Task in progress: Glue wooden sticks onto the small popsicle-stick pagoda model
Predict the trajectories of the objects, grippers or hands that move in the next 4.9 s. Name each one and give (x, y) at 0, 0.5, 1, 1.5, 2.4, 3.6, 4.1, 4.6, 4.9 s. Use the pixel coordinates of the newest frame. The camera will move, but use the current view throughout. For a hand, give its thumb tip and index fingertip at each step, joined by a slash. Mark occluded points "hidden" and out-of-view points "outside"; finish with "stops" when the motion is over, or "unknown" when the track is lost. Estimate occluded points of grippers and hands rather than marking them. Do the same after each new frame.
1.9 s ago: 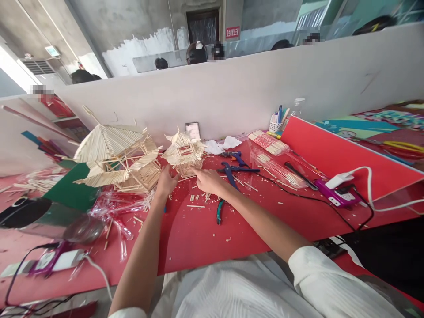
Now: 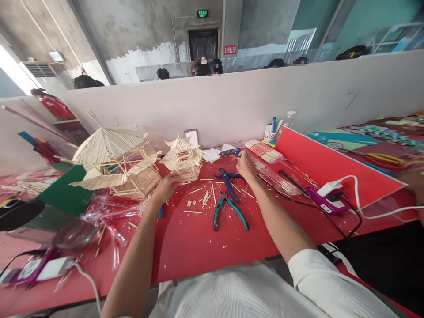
blue hot glue gun: (232, 153) (234, 154) (215, 176) (211, 177) (219, 170) stops
short wooden stick: (183, 184) (185, 183) (188, 183) (188, 182) (188, 184) (195, 183) stops
left hand: (181, 182)/(183, 185) (181, 183)/(183, 185) (183, 183)/(185, 183) (182, 184)/(184, 185) (186, 185)/(187, 186) (198, 184)/(195, 181) stops
right hand: (239, 159)/(239, 155) (234, 162)/(235, 161) (212, 182)/(215, 180) (208, 181)/(211, 178) (215, 176)/(219, 179) (214, 175)/(219, 180) (214, 174)/(221, 181) stops

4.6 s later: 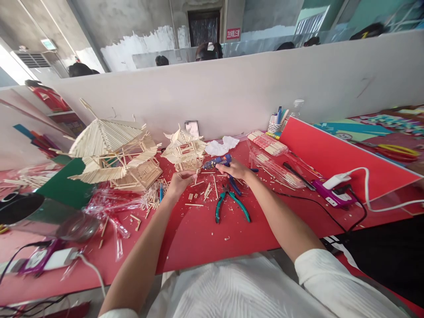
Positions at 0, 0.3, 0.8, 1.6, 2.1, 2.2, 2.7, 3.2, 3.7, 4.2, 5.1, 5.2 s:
left hand: (200, 177)/(197, 176) (200, 177)/(197, 177) (200, 177)/(197, 176) (200, 179)/(193, 177) (198, 179)/(192, 173) (198, 179)/(193, 174) (197, 177)/(193, 173) (193, 172)/(187, 170) stops
right hand: (215, 167)/(224, 174) (215, 166)/(225, 173) (216, 166)/(224, 173) (214, 170)/(219, 176) (217, 166)/(220, 174) (216, 167)/(219, 175) (216, 167)/(219, 175) (214, 173)/(219, 178) stops

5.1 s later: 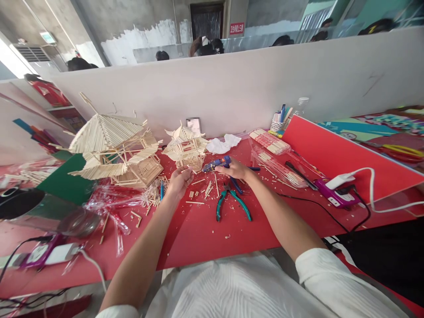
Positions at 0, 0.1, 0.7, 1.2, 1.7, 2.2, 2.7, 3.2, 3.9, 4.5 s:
blue hot glue gun: (218, 163) (217, 164) (230, 151) (233, 152) (231, 155) (235, 155) stops
short wooden stick: (194, 172) (194, 172) (194, 172) (196, 173) (194, 171) (194, 170) (195, 169) (194, 169) (202, 163) (198, 167)
left hand: (194, 168)/(188, 168) (194, 168)/(188, 168) (194, 167)/(188, 168) (195, 168)/(190, 168) (194, 166)/(188, 167) (197, 167)/(190, 169) (198, 168)/(190, 170) (197, 168)/(190, 169) (201, 179)/(190, 180) (184, 174)/(184, 175)
right hand: (214, 171)/(224, 174) (214, 173)/(224, 176) (227, 165)/(234, 165) (236, 159)/(240, 156) (231, 156)/(232, 152) (199, 173)/(196, 169) (198, 170)/(197, 170) (199, 169)/(198, 171) (205, 164)/(204, 166) (203, 167)/(202, 169)

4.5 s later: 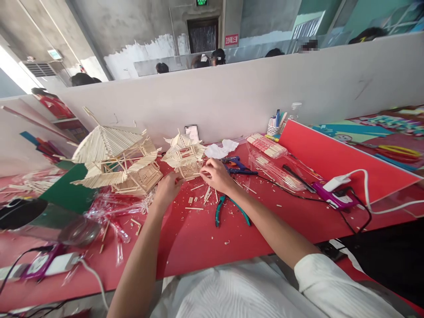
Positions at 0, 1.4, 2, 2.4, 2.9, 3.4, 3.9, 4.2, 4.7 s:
left hand: (183, 180)/(183, 181) (182, 172)/(179, 176) (179, 174)/(176, 177) (177, 185)/(175, 189) (189, 184)/(189, 177) (189, 182)/(188, 180) (190, 183)/(189, 180) (190, 183)/(189, 181) (183, 180)/(184, 177)
right hand: (201, 173)/(201, 174) (198, 176)/(198, 177) (195, 180)/(195, 179) (196, 179)/(196, 179) (194, 181)/(193, 180) (195, 181)/(193, 179) (196, 180)/(193, 179) (196, 180)/(194, 179) (208, 170)/(208, 174)

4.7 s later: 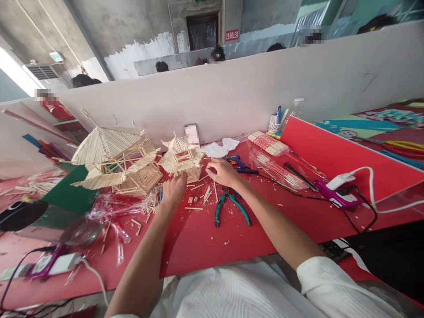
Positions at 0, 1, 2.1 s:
right hand: (207, 169)/(208, 173) (206, 173)/(207, 177) (198, 187)/(196, 188)

